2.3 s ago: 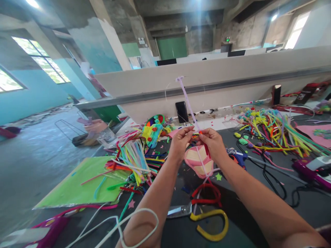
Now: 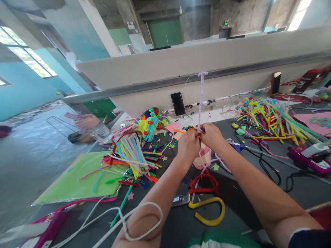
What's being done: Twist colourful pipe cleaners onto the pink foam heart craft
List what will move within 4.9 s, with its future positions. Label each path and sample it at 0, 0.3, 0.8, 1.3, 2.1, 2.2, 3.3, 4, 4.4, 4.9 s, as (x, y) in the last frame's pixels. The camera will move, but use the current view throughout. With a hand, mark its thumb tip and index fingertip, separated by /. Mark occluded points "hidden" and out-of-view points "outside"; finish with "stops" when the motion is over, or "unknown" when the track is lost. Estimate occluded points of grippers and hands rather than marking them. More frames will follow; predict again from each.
lilac, pink and orange pipe cleaner craft with wire loop: (200, 116) (197, 116) (195, 116) (192, 116) (191, 115) (189, 115) (196, 116) (198, 117) (196, 124) (197, 125)
left hand: (197, 136)/(198, 139) (198, 133)/(197, 135) (196, 134)/(197, 138) (199, 133)/(197, 135) (198, 132)/(195, 134) (198, 131)/(195, 134) (199, 131)/(195, 135) (197, 133)/(197, 134) (197, 132)/(197, 131) (196, 130)/(194, 131)
right hand: (199, 132)/(199, 132) (196, 130)/(198, 131) (198, 130)/(199, 132) (197, 129)/(198, 127) (195, 127)/(196, 129) (197, 126)/(196, 127) (200, 125)/(197, 124) (198, 129)/(199, 130) (198, 132)/(196, 132) (196, 135)/(196, 132)

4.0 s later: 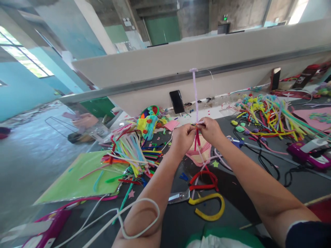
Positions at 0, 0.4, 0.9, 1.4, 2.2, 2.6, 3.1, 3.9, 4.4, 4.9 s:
lilac, pink and orange pipe cleaner craft with wire loop: (197, 114) (195, 122) (195, 123) (195, 119) (194, 110) (194, 112) (193, 113) (191, 119) (192, 118) (197, 120)
left hand: (195, 131)/(196, 132) (195, 130)/(196, 128) (194, 128)/(193, 129) (193, 125)/(192, 125) (190, 124)/(188, 125) (188, 123)/(186, 127) (192, 126)/(193, 118) (201, 130)/(200, 127) (200, 129)/(201, 128) (205, 133)/(204, 131)
right hand: (197, 126)/(198, 127) (196, 130)/(195, 129) (195, 132)/(195, 129) (194, 130)/(194, 128) (197, 122)/(199, 126) (193, 126)/(196, 130) (196, 125)/(198, 128) (200, 121)/(199, 115) (202, 120)/(201, 113) (209, 115)/(207, 109)

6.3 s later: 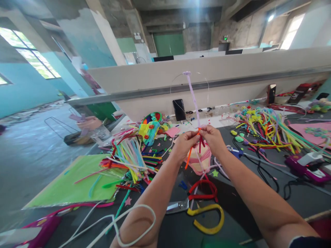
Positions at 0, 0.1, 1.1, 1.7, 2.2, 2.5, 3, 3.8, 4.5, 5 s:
lilac, pink and orange pipe cleaner craft with wire loop: (198, 120) (196, 119) (206, 146) (210, 149) (215, 181) (206, 157) (199, 137) (221, 166) (219, 156) (224, 169)
left hand: (201, 136)/(201, 134) (201, 135)/(201, 136) (202, 147)/(202, 152) (205, 148)/(205, 144) (202, 161)/(202, 157) (200, 147)/(197, 147) (204, 138)/(200, 147) (208, 149)/(207, 147) (209, 147)/(207, 146) (209, 154)/(211, 153)

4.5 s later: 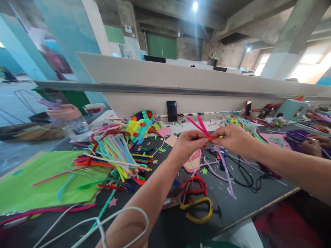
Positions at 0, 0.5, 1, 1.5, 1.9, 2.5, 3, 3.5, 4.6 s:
lilac, pink and orange pipe cleaner craft with wire loop: (217, 149) (224, 157) (216, 144) (215, 151) (204, 133) (191, 120) (193, 121) (192, 120) (202, 124)
left hand: (211, 141)/(208, 141) (213, 145)/(213, 146) (200, 132)/(197, 135) (203, 137)/(199, 139) (201, 137)/(198, 139) (198, 130)/(196, 133) (199, 131)/(194, 133) (196, 133)/(195, 137) (203, 137)/(198, 139)
right hand: (212, 142)/(211, 144) (216, 149)/(215, 152) (207, 134)/(203, 129) (204, 139)/(200, 135) (201, 138)/(199, 136) (196, 132)/(197, 135) (198, 135)/(198, 136) (195, 135)/(194, 137) (201, 133)/(201, 134)

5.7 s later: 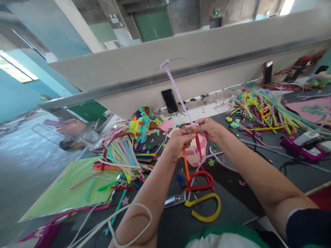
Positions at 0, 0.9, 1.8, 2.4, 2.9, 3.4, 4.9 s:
lilac, pink and orange pipe cleaner craft with wire loop: (188, 116) (191, 120) (185, 116) (196, 117) (199, 116) (189, 115) (191, 114)
left hand: (199, 135)/(195, 135) (199, 136)/(194, 139) (190, 131)/(187, 132) (196, 132)/(194, 138) (199, 136)/(197, 140) (197, 133)/(194, 134) (193, 134)/(193, 138)
right hand: (192, 129)/(195, 128) (192, 131)/(199, 130) (189, 126)/(187, 127) (191, 129)/(198, 129) (193, 131)/(200, 130) (196, 126)/(192, 126) (192, 129)/(195, 131)

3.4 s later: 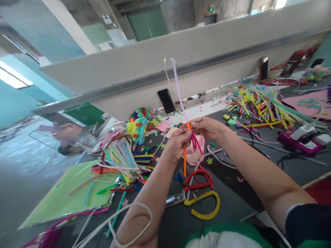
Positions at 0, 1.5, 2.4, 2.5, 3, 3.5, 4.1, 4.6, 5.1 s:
lilac, pink and orange pipe cleaner craft with wire loop: (185, 114) (188, 114) (188, 116) (188, 116) (190, 118) (186, 118) (186, 119) (183, 119) (185, 118)
right hand: (191, 125)/(188, 125) (188, 128)/(192, 130) (189, 126)/(192, 131) (190, 126)/(192, 132) (189, 129)/(191, 132) (187, 131)/(190, 130) (189, 131)/(190, 133) (188, 130)/(187, 130) (188, 130)/(192, 130)

